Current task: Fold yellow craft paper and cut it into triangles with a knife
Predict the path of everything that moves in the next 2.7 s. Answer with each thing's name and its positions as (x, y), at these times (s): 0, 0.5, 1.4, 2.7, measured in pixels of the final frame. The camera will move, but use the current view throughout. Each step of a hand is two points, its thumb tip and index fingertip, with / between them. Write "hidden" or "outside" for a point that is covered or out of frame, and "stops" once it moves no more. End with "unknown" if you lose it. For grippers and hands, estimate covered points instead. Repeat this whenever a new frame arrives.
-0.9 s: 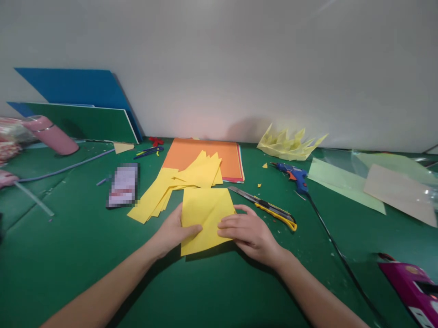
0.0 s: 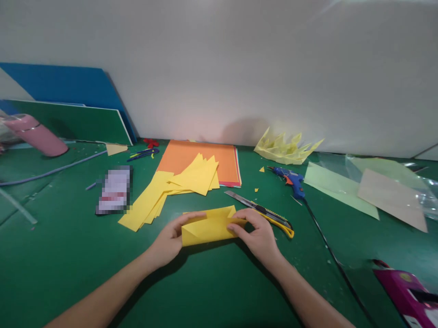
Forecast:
folded yellow paper sheet: (209, 227) (214, 239) (223, 228) (221, 238)
left hand: (203, 236)/(207, 218) (191, 220)/(200, 228) (217, 223)/(212, 230) (216, 232)/(219, 227)
right hand: (228, 222)/(230, 222) (228, 222)/(234, 222) (221, 228)/(217, 226) (226, 218)/(221, 223)

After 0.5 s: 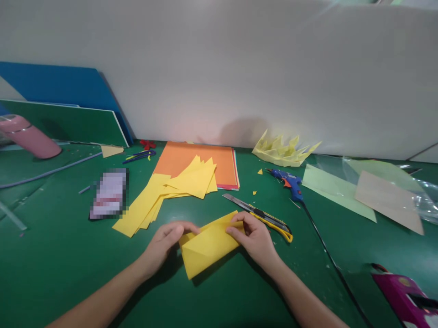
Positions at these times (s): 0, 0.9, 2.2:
folded yellow paper sheet: (211, 244) (221, 233) (219, 243)
left hand: (187, 226)/(197, 233) (215, 228)/(210, 235) (214, 238)/(217, 232)
right hand: (226, 227)/(232, 226) (218, 234)/(214, 231) (224, 223)/(219, 228)

